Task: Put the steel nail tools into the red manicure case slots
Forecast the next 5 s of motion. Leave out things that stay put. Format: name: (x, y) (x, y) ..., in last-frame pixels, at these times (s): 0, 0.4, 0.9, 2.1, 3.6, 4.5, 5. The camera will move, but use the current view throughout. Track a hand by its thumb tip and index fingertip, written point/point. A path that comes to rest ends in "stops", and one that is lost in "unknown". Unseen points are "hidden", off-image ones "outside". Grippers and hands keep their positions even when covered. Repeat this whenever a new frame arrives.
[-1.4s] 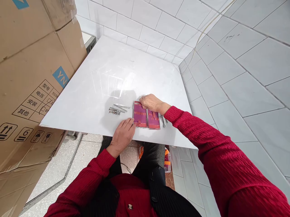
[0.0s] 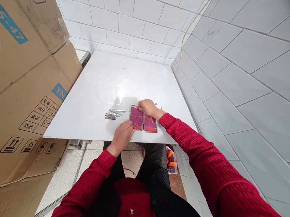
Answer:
right hand: (140, 108)/(141, 109) (142, 107)/(142, 109) (144, 107)/(144, 109) (143, 122)/(139, 115) (115, 120)/(112, 118) (119, 115)/(119, 119) (120, 115)/(119, 118)

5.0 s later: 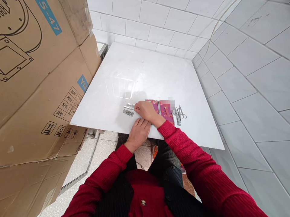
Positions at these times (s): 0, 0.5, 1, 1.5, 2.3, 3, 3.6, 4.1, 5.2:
thin steel nail pick: (131, 105) (131, 105) (131, 105) (132, 103) (142, 99) (149, 103) (148, 104) (148, 106) (148, 109)
right hand: (137, 108)/(136, 111) (138, 107)/(138, 110) (138, 108)/(138, 111) (136, 105)/(137, 109) (144, 103)/(143, 103) (150, 102)/(147, 96) (150, 102)/(146, 98) (152, 102)/(147, 100) (151, 104)/(146, 103)

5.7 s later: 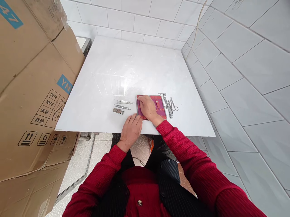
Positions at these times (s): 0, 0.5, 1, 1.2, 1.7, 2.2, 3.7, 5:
flat steel nail tool: hidden (121, 105) (121, 105) (121, 105) (120, 104) (129, 99) (140, 99) (139, 102)
right hand: (142, 101)/(137, 100) (131, 104)/(129, 107) (125, 107)/(127, 111) (125, 106)/(126, 110) (125, 106)/(123, 108) (132, 103)/(129, 101) (139, 96)/(139, 96) (143, 96)/(137, 96)

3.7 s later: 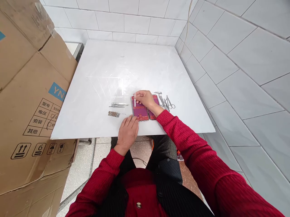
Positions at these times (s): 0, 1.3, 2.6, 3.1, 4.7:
flat steel nail tool: (135, 100) (135, 103) (134, 107) hidden (135, 106)
slim steel cuticle tool: (119, 104) (119, 104) (119, 104) (118, 103) (136, 102)
right hand: (133, 97)/(134, 97) (137, 98)/(132, 98) (134, 102)/(131, 103) (120, 106)/(120, 109) (137, 98)/(133, 97)

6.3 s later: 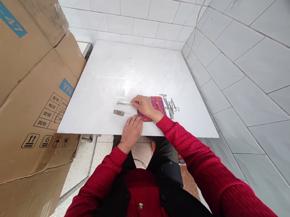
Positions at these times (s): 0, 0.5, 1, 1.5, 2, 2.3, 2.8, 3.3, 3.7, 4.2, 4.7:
flat steel nail file: (124, 103) (124, 103) (124, 103) (123, 102) (123, 100) (139, 98) (141, 100) (141, 101) (140, 102) (140, 103) (141, 106)
right hand: (134, 102)/(132, 105) (128, 101)/(128, 105) (128, 101)/(128, 104) (127, 101)/(128, 103) (128, 101)/(123, 101) (140, 99)/(135, 91) (142, 100)/(139, 93) (144, 97)/(140, 95) (143, 100)/(140, 97) (145, 100)/(140, 100) (144, 102)/(140, 102)

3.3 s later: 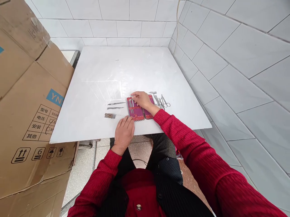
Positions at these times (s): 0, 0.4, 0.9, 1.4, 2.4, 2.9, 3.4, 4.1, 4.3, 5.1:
slender steel nail tool: hidden hidden hidden hidden hidden hidden (114, 105) (134, 102) stops
right hand: (133, 98)/(130, 96) (133, 100)/(130, 98) (135, 100)/(131, 102) (133, 103)/(130, 104) (125, 110)/(123, 111) (122, 109)/(122, 112) (118, 108)/(118, 110) (135, 103)/(130, 94) (135, 102)/(131, 95) (134, 101)/(131, 98)

